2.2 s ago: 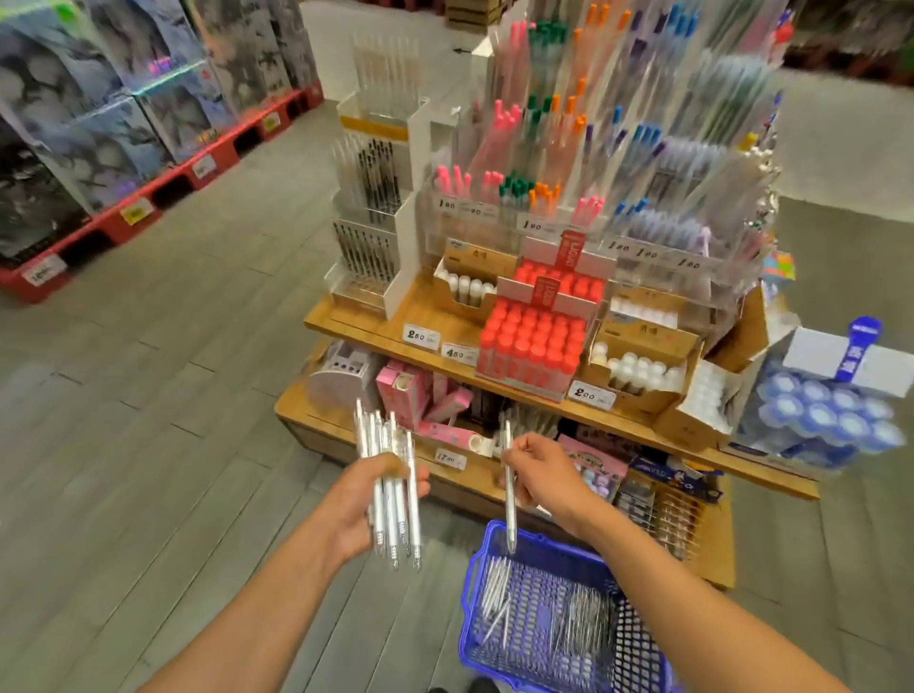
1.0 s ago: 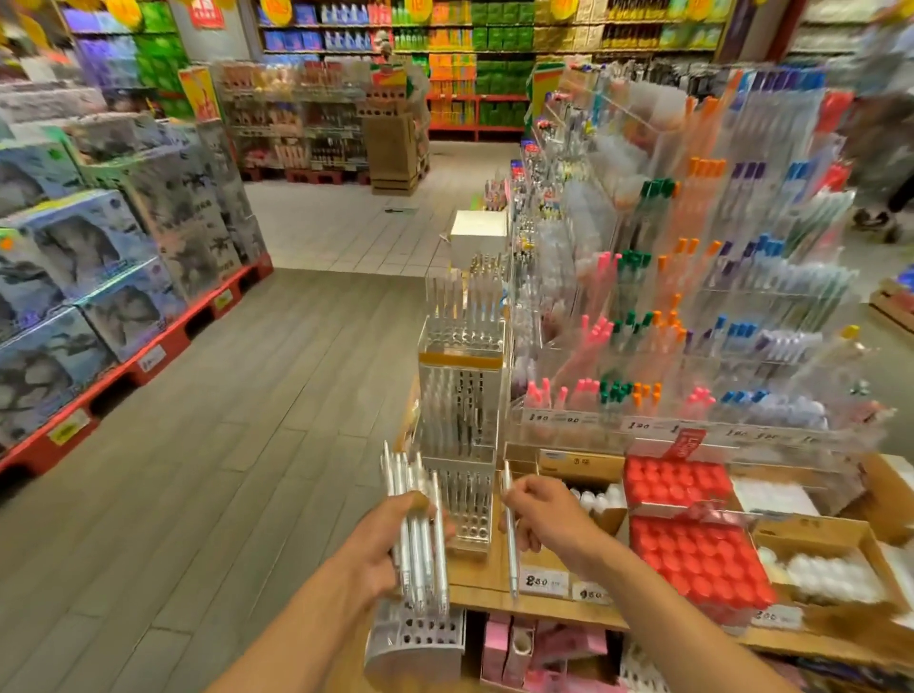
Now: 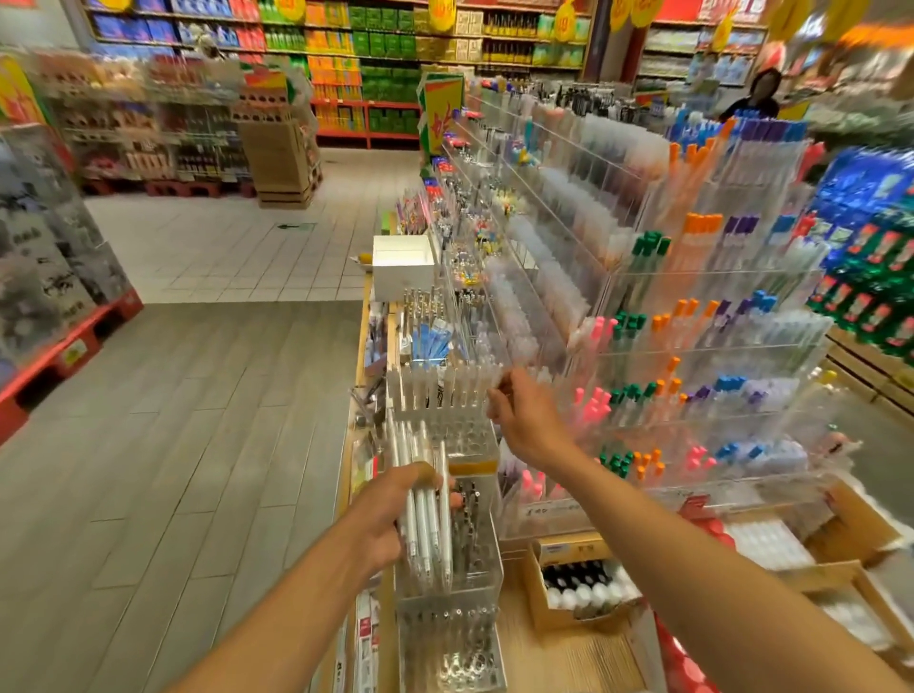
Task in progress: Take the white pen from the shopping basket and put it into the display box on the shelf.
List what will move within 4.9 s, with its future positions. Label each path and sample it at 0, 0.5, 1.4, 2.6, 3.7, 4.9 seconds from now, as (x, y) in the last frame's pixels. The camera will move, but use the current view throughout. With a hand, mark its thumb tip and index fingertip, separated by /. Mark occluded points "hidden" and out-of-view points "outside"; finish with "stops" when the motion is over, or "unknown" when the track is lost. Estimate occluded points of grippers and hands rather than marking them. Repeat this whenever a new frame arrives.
bunch of white pens: (424, 503) (424, 491) (420, 489) (433, 481) (433, 482) (437, 499)
left hand: (440, 486)/(451, 487) (444, 470)/(455, 472) (445, 473)/(450, 475) (475, 466)/(462, 462) (462, 464)/(465, 472) (468, 476)/(475, 482)
right hand: (491, 389)/(495, 396) (483, 417)/(492, 424) (503, 344)/(510, 343) (450, 422)/(455, 429) (483, 393)/(489, 391) (510, 391)/(504, 396)

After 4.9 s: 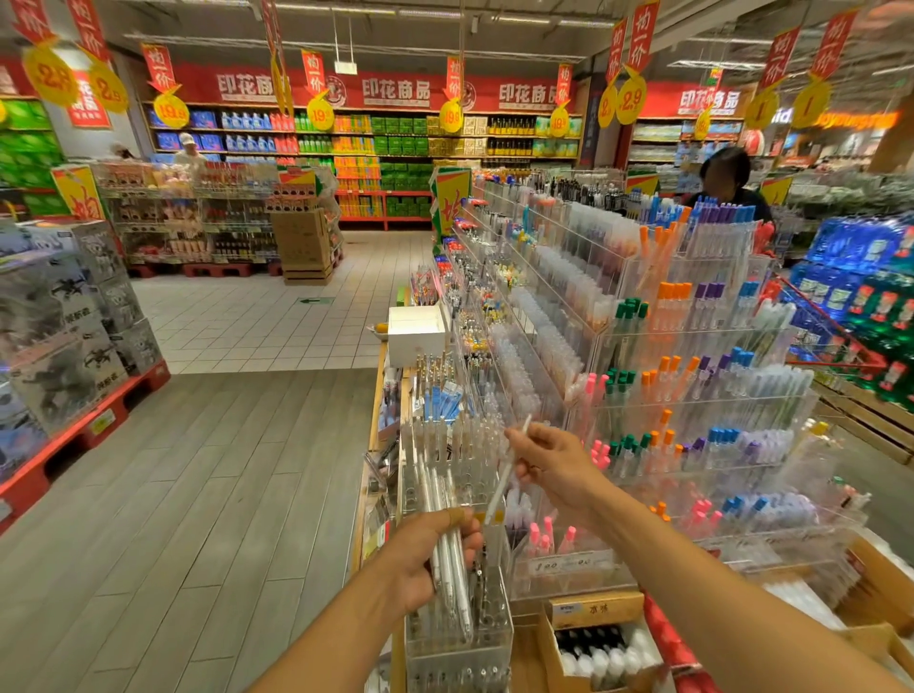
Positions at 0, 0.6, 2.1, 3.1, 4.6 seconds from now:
bunch of white pens: (446, 543) (438, 550) (434, 552) (441, 539) (424, 530)
left hand: (474, 520)/(481, 526) (464, 530)/(475, 535) (451, 522)/(458, 526) (469, 503)/(475, 514) (443, 501)/(450, 512)
right hand: (510, 439)/(505, 444) (516, 429)/(524, 415) (493, 404)/(499, 403) (473, 439)/(473, 429) (494, 425)/(484, 421)

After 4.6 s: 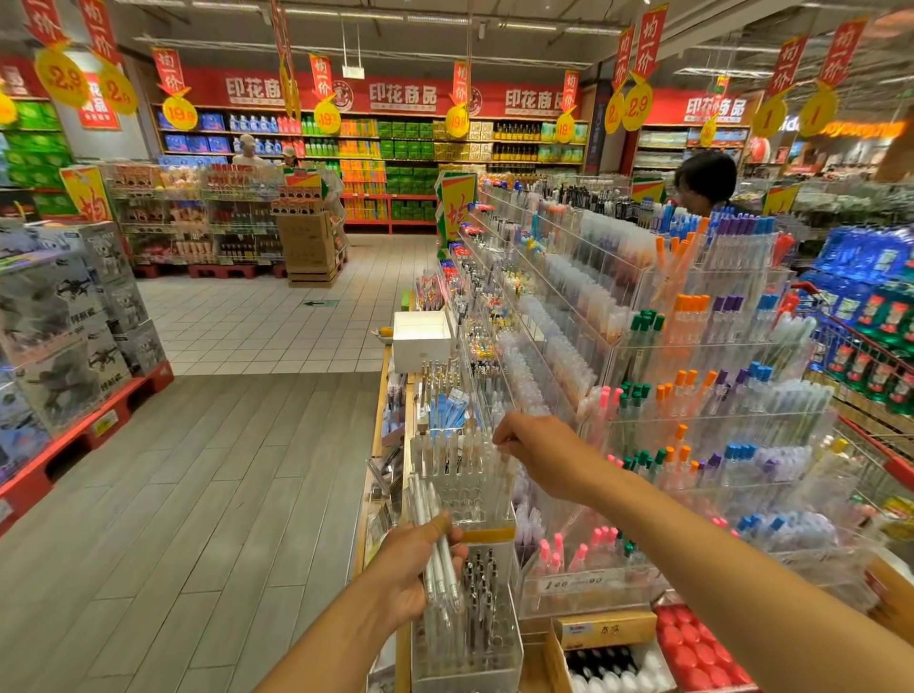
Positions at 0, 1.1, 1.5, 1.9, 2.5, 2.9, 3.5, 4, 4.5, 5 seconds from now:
bunch of white pens: (434, 547) (437, 522) (419, 536) (427, 530) (435, 524) (442, 510) (427, 515) (426, 525) (425, 529) (422, 522)
left hand: (454, 517)/(460, 529) (459, 489)/(466, 505) (442, 510)/(450, 518) (446, 507)/(458, 516) (452, 501)/(462, 509) (469, 485)/(478, 494) (450, 482)/(464, 492) (441, 498)/(453, 506) stops
right hand: (506, 439)/(496, 435) (488, 408)/(486, 417) (485, 406)/(482, 409) (481, 405)/(481, 408) (472, 445)/(475, 442) (457, 438)/(459, 435) (473, 403)/(488, 398) (468, 423)/(490, 422) (466, 423)/(491, 420) (462, 459)/(481, 457)

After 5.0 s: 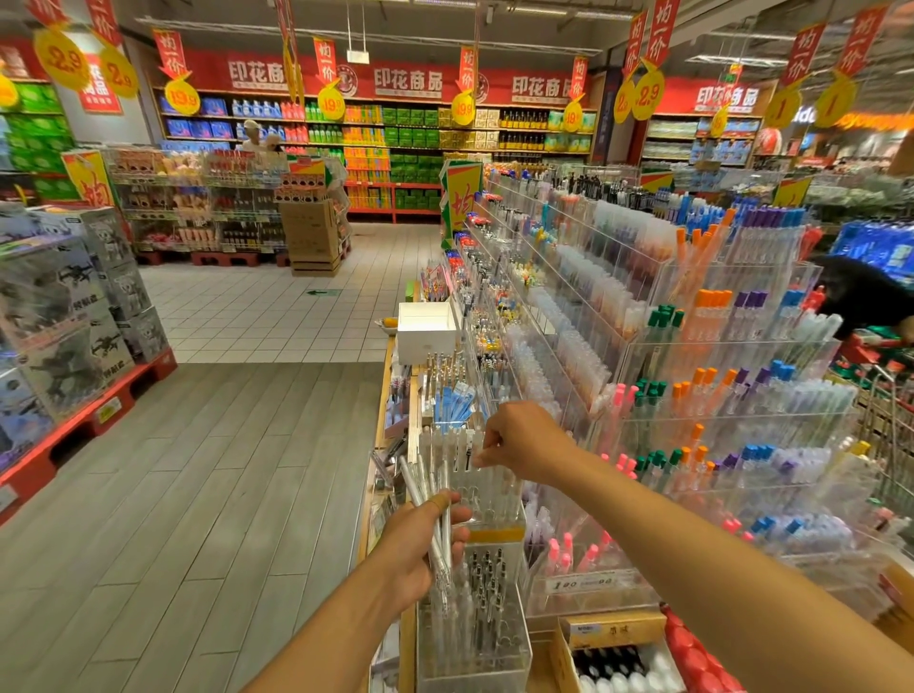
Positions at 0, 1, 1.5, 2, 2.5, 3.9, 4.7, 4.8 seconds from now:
bunch of white pens: (430, 522) (431, 560) (433, 563) (433, 557) (441, 549) (423, 546) (435, 541) (433, 539)
left hand: (453, 495)/(464, 503) (457, 524)/(464, 532) (456, 525)/(464, 532) (459, 523)/(468, 526) (464, 513)/(475, 519) (437, 507)/(455, 519) (449, 500)/(468, 509) (449, 498)/(468, 505)
right hand: (472, 458)/(491, 455) (498, 418)/(499, 423) (494, 431)/(496, 431) (493, 431)/(491, 430) (487, 461)/(487, 459) (471, 424)/(485, 426) (466, 445)/(494, 445) (459, 440)/(472, 438)

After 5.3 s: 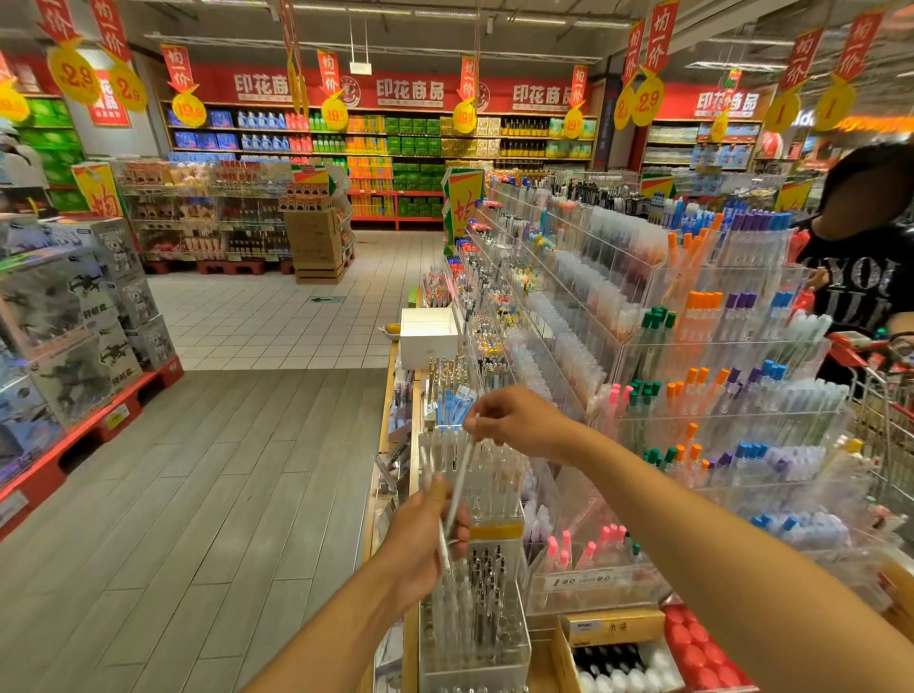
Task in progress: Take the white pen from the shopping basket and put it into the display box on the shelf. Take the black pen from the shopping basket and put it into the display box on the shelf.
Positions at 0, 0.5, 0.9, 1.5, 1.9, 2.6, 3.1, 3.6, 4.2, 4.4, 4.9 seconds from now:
white pen: (460, 483) (472, 459) hidden hidden hidden hidden hidden hidden hidden hidden hidden
white pen: (438, 522) (432, 506) (439, 475) hidden hidden hidden hidden hidden hidden hidden hidden
left hand: (445, 479)/(465, 494) (426, 477)/(446, 483) (448, 464)/(449, 465) (473, 482)/(468, 485) (479, 484)/(479, 487) (527, 521)/(536, 537) outside outside outside outside outside
right hand: (463, 422)/(469, 434) (468, 420)/(473, 424) (472, 446)/(476, 446) (467, 450)/(472, 448) (464, 439)/(471, 447) (640, 486)/(608, 492) outside outside outside outside outside

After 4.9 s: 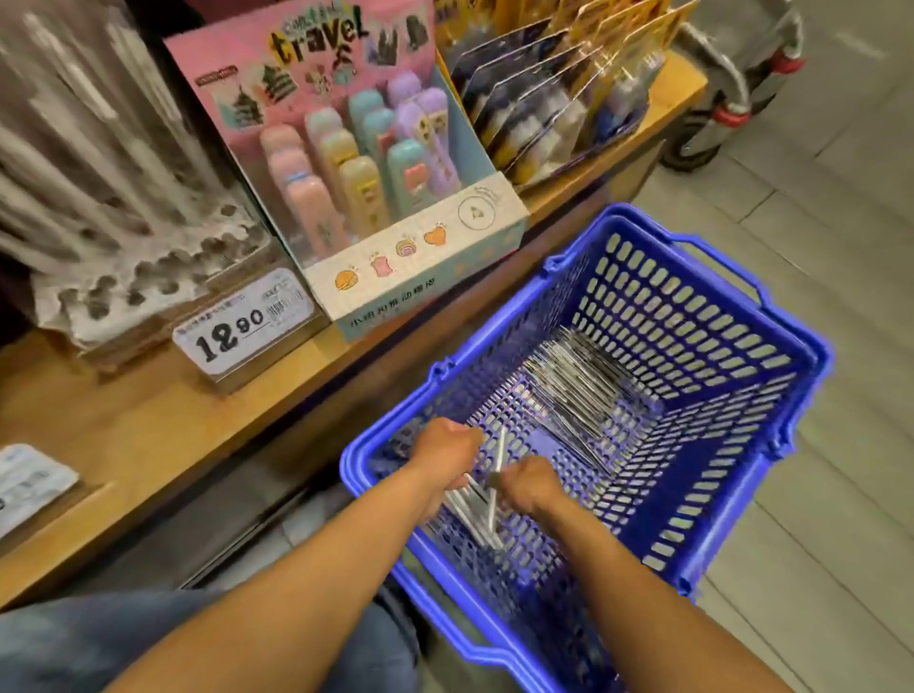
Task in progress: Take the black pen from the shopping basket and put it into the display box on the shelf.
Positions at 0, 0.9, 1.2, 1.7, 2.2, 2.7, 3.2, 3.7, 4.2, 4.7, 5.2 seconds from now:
white pen: (497, 474) (449, 453) (460, 454) hidden hidden hidden hidden hidden hidden hidden hidden
white pen: hidden (507, 477) (481, 465) hidden hidden hidden hidden hidden hidden hidden hidden
white pen: hidden hidden hidden hidden hidden hidden (509, 468) (477, 432) hidden hidden hidden
white pen: hidden hidden hidden hidden hidden hidden hidden hidden hidden (511, 425) (475, 447)
left hand: (481, 433)/(479, 437) (472, 421)/(471, 426) (495, 412)/(490, 431) (475, 416)/(469, 424) (502, 406)/(478, 421) (478, 403)/(473, 410) (485, 413)/(474, 416) (503, 413)/(488, 428) (483, 422)/(476, 427) (499, 416)/(473, 426) (486, 409)/(482, 418)
right hand: (487, 481)/(496, 489) (500, 480)/(516, 491) (468, 462)/(474, 464) (470, 506)/(483, 504) (481, 444)/(492, 446) (488, 474)/(491, 480) (504, 470)/(523, 484) (483, 431)/(479, 444) (480, 480)/(480, 476) (506, 424)/(509, 431) (508, 424)/(505, 435)

